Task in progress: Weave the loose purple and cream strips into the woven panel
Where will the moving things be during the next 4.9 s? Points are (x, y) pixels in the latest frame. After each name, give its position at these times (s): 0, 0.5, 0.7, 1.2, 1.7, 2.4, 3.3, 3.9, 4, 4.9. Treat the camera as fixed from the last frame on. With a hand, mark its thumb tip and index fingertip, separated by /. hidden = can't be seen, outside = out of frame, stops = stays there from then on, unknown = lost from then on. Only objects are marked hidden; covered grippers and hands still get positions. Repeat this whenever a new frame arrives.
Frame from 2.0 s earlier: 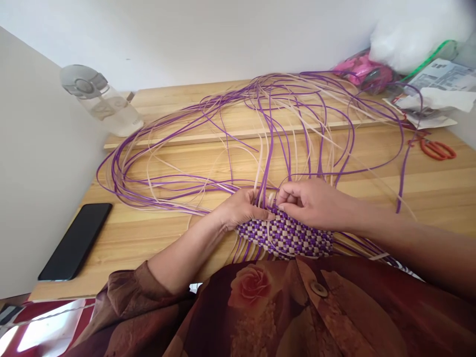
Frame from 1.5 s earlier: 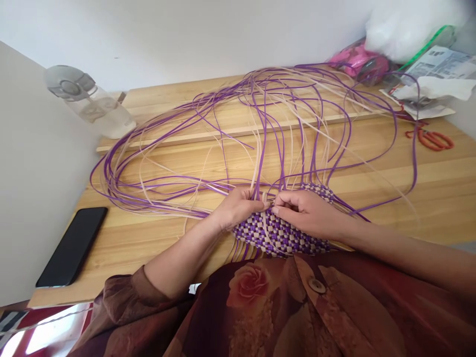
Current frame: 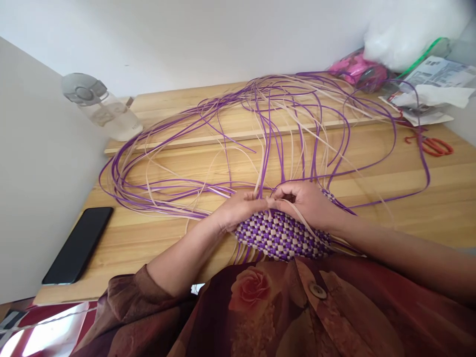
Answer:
purple and cream woven panel with loose strips: (283, 233) (288, 225) (287, 230) (285, 232) (285, 231) (285, 234) (290, 227) (293, 225) (292, 224) (283, 221)
left hand: (276, 203)/(271, 210) (279, 214)/(269, 213) (279, 214)/(271, 213) (278, 215)/(271, 213) (278, 216)/(272, 212) (278, 217)/(271, 209) (279, 215)/(272, 213) (277, 214)/(270, 213) (278, 213)/(270, 213) (268, 205)/(267, 200)

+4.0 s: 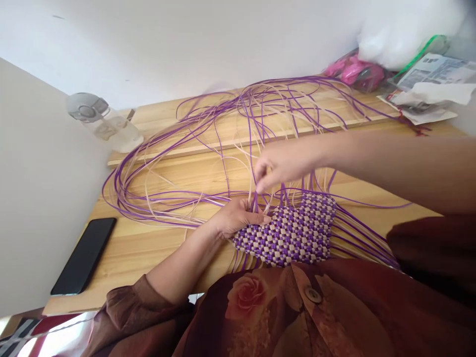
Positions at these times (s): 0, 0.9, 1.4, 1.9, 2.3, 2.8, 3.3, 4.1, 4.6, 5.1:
purple and cream woven panel with loose strips: (289, 232) (279, 229) (283, 227) (284, 227) (279, 237) (278, 237) (277, 236) (278, 234) (277, 230) (278, 228)
left hand: (274, 222)/(267, 220) (263, 213)/(263, 208) (265, 216)/(265, 223) (265, 215)/(266, 221) (264, 218)/(265, 218) (261, 219)/(261, 224) (262, 222)/(263, 223) (262, 222)/(259, 224) (266, 219)/(262, 221) (265, 219)/(261, 224)
right hand: (263, 199)/(266, 197) (245, 202)/(246, 207) unknown

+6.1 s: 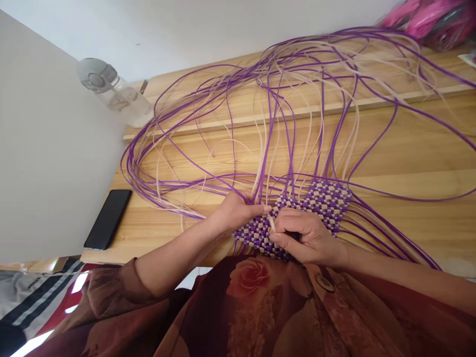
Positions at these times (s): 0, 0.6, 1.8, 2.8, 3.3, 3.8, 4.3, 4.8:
purple and cream woven panel with loose strips: (292, 219) (289, 229) (288, 227) (302, 222) (301, 219) (302, 225) stops
left hand: (276, 209)/(269, 211) (272, 209)/(269, 210) (264, 221)/(268, 211) (280, 221)/(280, 212) (272, 220)/(271, 213) (281, 212)/(274, 208) (281, 218)/(273, 217) (280, 212)/(278, 212)
right hand: (273, 236)/(284, 244) (277, 202)/(273, 209) (281, 234)/(275, 219) (300, 216)/(288, 219) (263, 202)/(263, 200) (286, 178)/(286, 175) (289, 182)/(278, 181) (299, 199)/(283, 190)

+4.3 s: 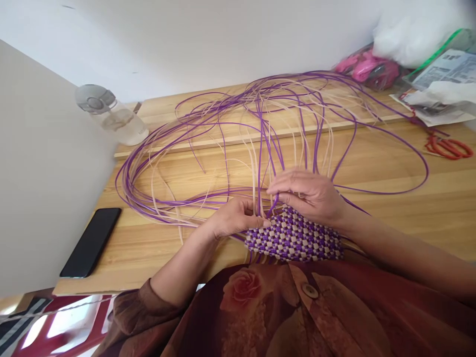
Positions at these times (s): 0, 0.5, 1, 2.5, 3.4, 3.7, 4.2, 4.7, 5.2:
left hand: (274, 225)/(267, 225) (273, 220)/(271, 220) (275, 217)/(274, 218) (280, 222)/(274, 215) (279, 220)/(271, 212) (279, 217)/(274, 213) (275, 210)/(274, 214) stops
right hand: (279, 192)/(269, 192) (289, 207)/(274, 200) (266, 222)/(254, 210) (278, 202)/(275, 203) (280, 197)/(278, 201) (285, 210)/(285, 216) (281, 209)/(290, 219) (279, 213)/(290, 223) (281, 216)/(294, 223)

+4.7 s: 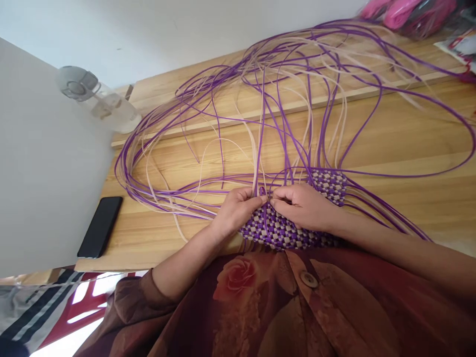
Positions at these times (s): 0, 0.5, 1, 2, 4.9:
purple and cream woven panel with loose strips: (293, 215) (294, 216) (294, 219) (293, 225) (295, 218)
right hand: (274, 201)/(286, 212) (276, 204)/(291, 212) (279, 201)/(288, 211) (270, 197)/(272, 202) (338, 120)/(331, 128)

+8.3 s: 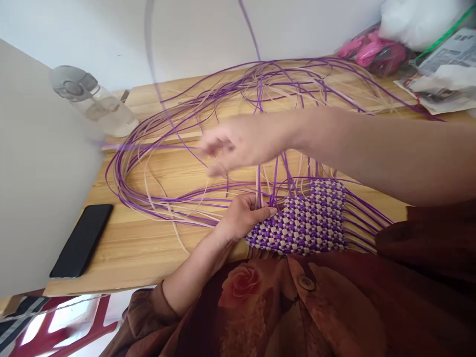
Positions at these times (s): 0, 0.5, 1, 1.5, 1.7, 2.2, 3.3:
left hand: (278, 210)/(274, 214) (279, 212)/(275, 201) (273, 203)/(274, 205) (278, 209)/(272, 212) stops

